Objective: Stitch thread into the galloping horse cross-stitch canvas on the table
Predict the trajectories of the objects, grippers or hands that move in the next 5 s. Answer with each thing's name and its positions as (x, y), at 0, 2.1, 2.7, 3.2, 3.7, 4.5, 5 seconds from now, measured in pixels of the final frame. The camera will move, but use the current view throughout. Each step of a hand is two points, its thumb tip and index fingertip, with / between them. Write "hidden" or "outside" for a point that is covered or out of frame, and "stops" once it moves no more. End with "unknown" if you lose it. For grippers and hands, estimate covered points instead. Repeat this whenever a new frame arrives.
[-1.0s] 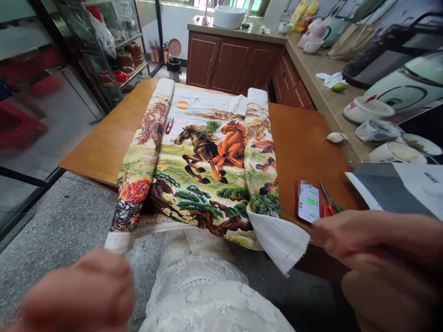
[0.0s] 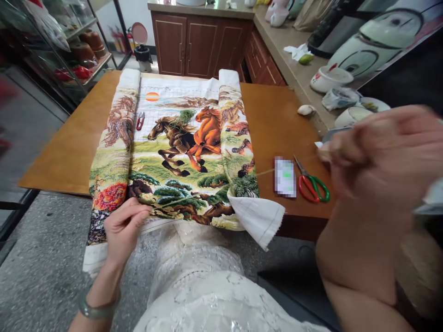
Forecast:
needle with green thread: (320, 153) hidden (217, 207) (213, 211) (226, 203) (230, 201) (232, 200)
left hand: (149, 213)/(152, 211) (193, 216)/(202, 208) (191, 211)/(198, 202) (200, 212)/(202, 207) (198, 200)/(202, 201) (202, 184)/(203, 180) (201, 183)/(200, 179)

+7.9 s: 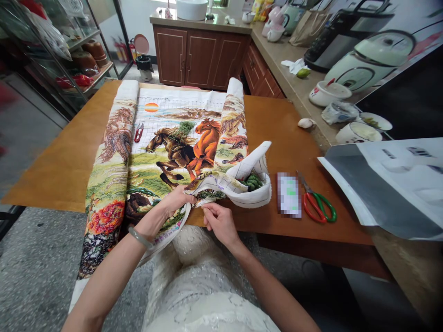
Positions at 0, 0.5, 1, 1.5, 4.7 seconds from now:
needle with green thread: (201, 207) (201, 206) (200, 206) (200, 206) (230, 205)
right hand: (204, 209)/(200, 210) (203, 207)/(200, 210) (202, 206)/(200, 211) (202, 206)/(200, 210) (229, 209)/(225, 208)

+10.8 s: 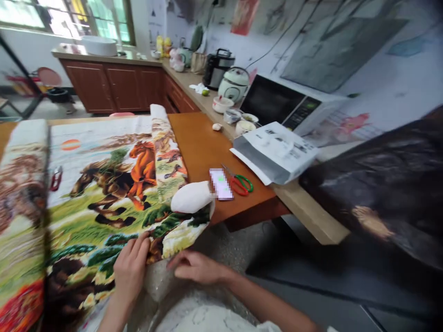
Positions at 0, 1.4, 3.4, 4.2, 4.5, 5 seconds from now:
galloping horse cross-stitch canvas: (104, 207) (108, 207) (115, 213) stops
left hand: (150, 247)/(152, 238) (147, 258)/(147, 250) (143, 256)/(141, 253) stops
right hand: (174, 277)/(170, 270) (189, 240)/(183, 241) unknown

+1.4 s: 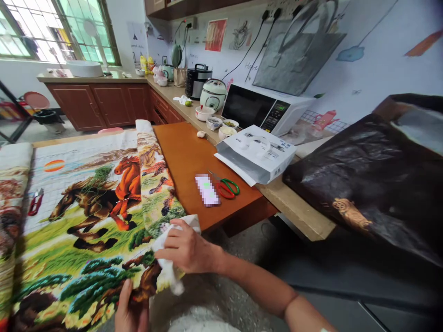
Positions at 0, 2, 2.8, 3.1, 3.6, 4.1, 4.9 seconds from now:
galloping horse cross-stitch canvas: (87, 226) (97, 231) stops
left hand: (132, 275)/(133, 267) (126, 273)/(126, 271) (126, 274)/(124, 272) (127, 274)/(124, 271) (127, 274)/(123, 272) stops

